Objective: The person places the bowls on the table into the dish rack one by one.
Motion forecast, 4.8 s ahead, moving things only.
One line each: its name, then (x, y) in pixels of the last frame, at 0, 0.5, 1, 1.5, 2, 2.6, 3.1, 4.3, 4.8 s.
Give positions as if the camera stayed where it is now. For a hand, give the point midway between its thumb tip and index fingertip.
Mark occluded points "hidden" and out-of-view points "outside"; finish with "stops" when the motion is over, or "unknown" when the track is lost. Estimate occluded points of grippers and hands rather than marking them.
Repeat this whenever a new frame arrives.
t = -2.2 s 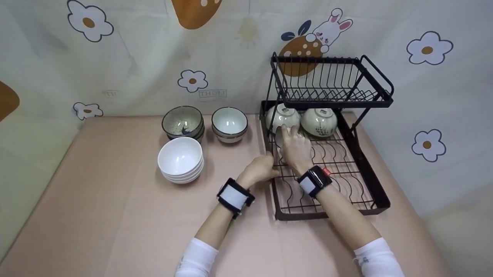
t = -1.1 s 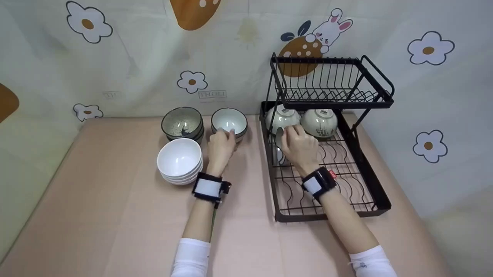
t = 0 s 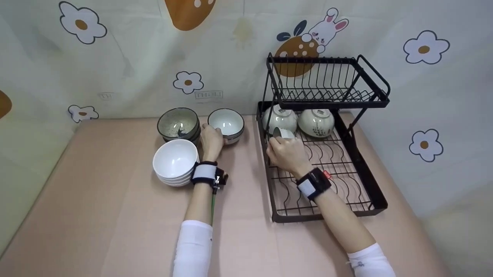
pale blue bowl with dark rim: (226, 124) (230, 119) (244, 123) (264, 134) (277, 138) (294, 131) (301, 130) (318, 134) (310, 139)
left hand: (210, 130) (214, 127) (225, 128) (243, 134) (257, 141) (257, 146) (264, 165) stops
right hand: (269, 148) (271, 144) (277, 138) (273, 137) (286, 139) (303, 136) (312, 133) (331, 137) (320, 139)

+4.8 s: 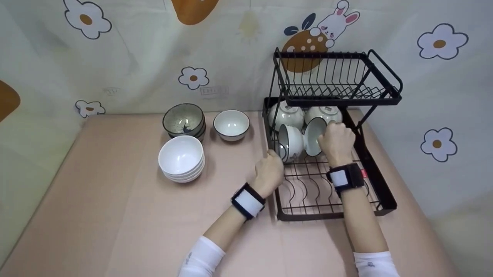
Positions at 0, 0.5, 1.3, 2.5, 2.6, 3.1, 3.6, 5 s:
pale blue bowl with dark rim: (317, 137) (309, 140) (304, 139) (304, 140) (304, 140) (307, 133) stops
left hand: (269, 161) (270, 161) (271, 160) (271, 161) (271, 161) (272, 162) (261, 151) (219, 136)
right hand: (327, 137) (316, 135) (308, 138) (303, 130) (301, 130) (289, 140) (284, 148) (281, 153)

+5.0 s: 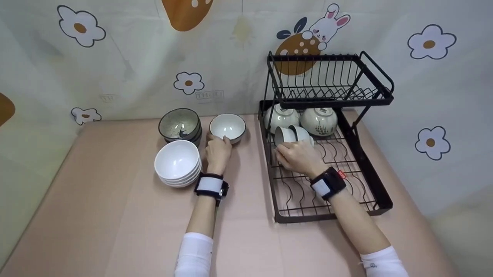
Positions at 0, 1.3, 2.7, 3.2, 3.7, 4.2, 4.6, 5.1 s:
floral bowl with dark rim: (227, 129) (236, 136) (266, 143) (272, 145) (284, 142) (311, 133) (330, 130) (337, 129)
left hand: (215, 139) (217, 143) (241, 144) (247, 145) (263, 147) (264, 158) (269, 169) (269, 171)
right hand: (276, 155) (277, 156) (278, 145) (282, 141) (296, 138) (326, 124) (348, 120) (351, 121)

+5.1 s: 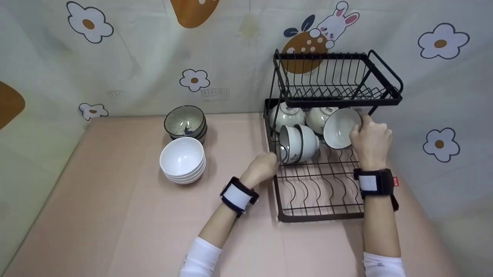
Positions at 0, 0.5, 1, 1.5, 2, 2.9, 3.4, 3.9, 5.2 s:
floral bowl with dark rim: (343, 129) (337, 135) (326, 138) (317, 140) (316, 141) (317, 136) stops
left hand: (273, 169) (273, 169) (271, 169) (272, 168) (271, 169) (270, 160) (220, 137) (167, 154) (161, 172)
right hand: (358, 121) (351, 128) (339, 131) (323, 132) (316, 133) (308, 140) stops

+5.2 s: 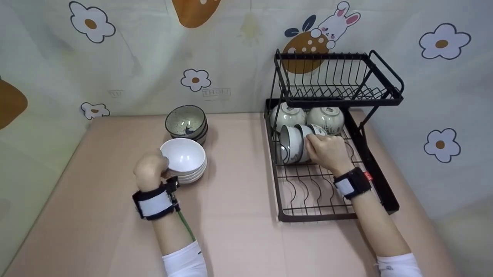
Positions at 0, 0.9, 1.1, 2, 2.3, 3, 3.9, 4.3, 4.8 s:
plain white bowl: (183, 155) (222, 135) (233, 133) (290, 144) (297, 146) (358, 132) (347, 136) (333, 141) (329, 141)
left hand: (162, 171) (200, 142) (210, 138) (267, 147) (277, 148) (276, 175) stops
right hand: (306, 142) (306, 142) (306, 142) (298, 137) (309, 141) (378, 131) (358, 131) (340, 131) (331, 134)

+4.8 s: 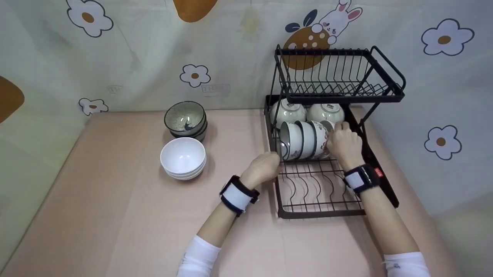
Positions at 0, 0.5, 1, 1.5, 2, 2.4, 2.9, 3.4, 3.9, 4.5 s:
plain white bowl: (183, 156) (183, 156) (183, 156) (183, 156) (184, 157) (182, 155) (195, 145) (227, 136) (268, 138) (296, 143)
left hand: (276, 172) (275, 172) (231, 144) (168, 150) (159, 166) (157, 167) (172, 153) (204, 139) (245, 140) (273, 144)
right hand: (331, 131) (336, 122) (345, 122) (343, 123) (340, 124) (340, 125) (340, 125) (334, 129) (306, 137) (307, 139)

